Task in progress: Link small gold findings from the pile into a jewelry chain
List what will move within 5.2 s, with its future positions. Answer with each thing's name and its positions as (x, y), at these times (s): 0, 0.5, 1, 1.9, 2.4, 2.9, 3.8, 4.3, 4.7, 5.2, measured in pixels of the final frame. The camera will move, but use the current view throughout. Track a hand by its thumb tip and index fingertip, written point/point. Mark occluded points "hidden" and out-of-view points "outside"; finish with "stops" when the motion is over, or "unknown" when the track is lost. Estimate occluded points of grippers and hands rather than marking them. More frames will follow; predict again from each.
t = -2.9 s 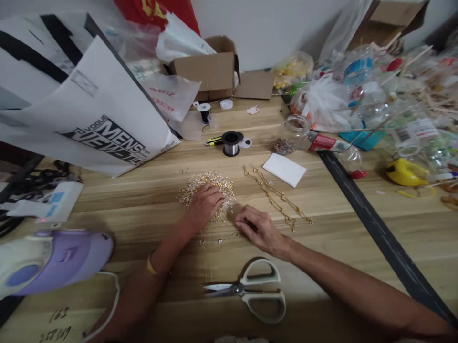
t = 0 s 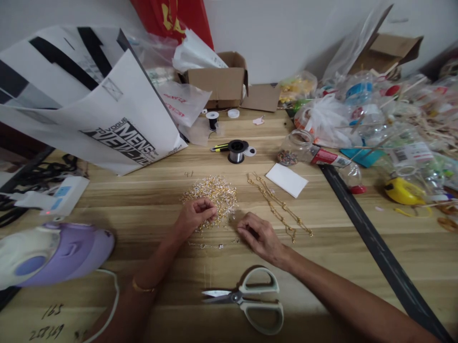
small gold finding: (215, 209) (216, 212) (214, 210) (218, 213) (223, 215) (232, 222) (232, 220) (234, 224) stops
left hand: (220, 210)/(214, 214) (221, 214)/(216, 214) (217, 210)/(214, 212) (223, 216)/(217, 214) (225, 218)/(223, 219) (232, 224)/(232, 226) (231, 223)/(231, 224) (231, 224)/(232, 226) stops

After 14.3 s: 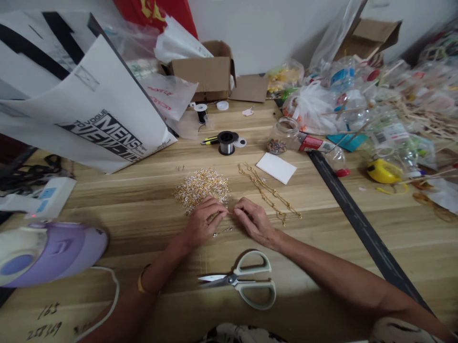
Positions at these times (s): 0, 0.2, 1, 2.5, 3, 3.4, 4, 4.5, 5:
thin beaded strand: (215, 234) (216, 234) (215, 234) (232, 225) (233, 225) (233, 224) (232, 223) (217, 234) (217, 233)
left hand: (226, 214)/(229, 217) (226, 214)/(228, 219) (225, 214)/(225, 219) (232, 230)/(233, 232) (234, 230)/(231, 233) (234, 232)/(229, 233) (232, 228)/(231, 233) (229, 218)/(227, 222) (227, 216)/(226, 220)
right hand: (237, 212)/(234, 217) (238, 209)/(238, 216) (232, 222)/(236, 225) (238, 206)/(237, 210) (238, 206)/(238, 210) (237, 207)/(237, 210) (238, 205)/(238, 209) (239, 203)/(240, 206) (241, 203)/(235, 203)

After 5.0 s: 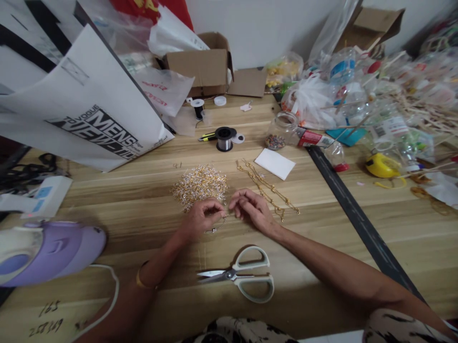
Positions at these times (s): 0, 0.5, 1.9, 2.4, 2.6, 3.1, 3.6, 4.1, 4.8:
left hand: (225, 213)/(224, 217) (226, 213)/(226, 217) (227, 213)/(227, 215) (220, 206)/(217, 210) (216, 202)/(213, 207) (210, 196)/(206, 202) (213, 200)/(209, 206) (226, 212)/(226, 214) (225, 211)/(223, 214)
right hand: (238, 199)/(233, 199) (227, 219)/(224, 202) (223, 220)/(225, 212) (223, 223)/(227, 225) (222, 226)/(227, 230) (222, 228)/(228, 233) (225, 221)/(228, 213) (224, 218)/(223, 212) (223, 213)/(225, 219)

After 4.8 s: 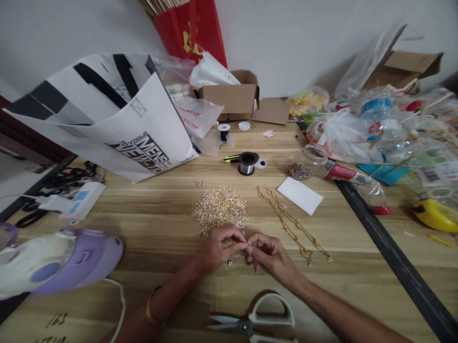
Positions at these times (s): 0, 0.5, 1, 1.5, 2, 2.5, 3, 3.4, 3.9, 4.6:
left hand: (248, 245)/(245, 248) (246, 241)/(244, 245) (243, 240)/(242, 245) (239, 235)/(238, 240) (212, 211)/(216, 208) (209, 209)/(211, 211) (214, 212)/(218, 211) (219, 214)/(220, 214) (216, 211)/(220, 210) (226, 224)/(231, 222)

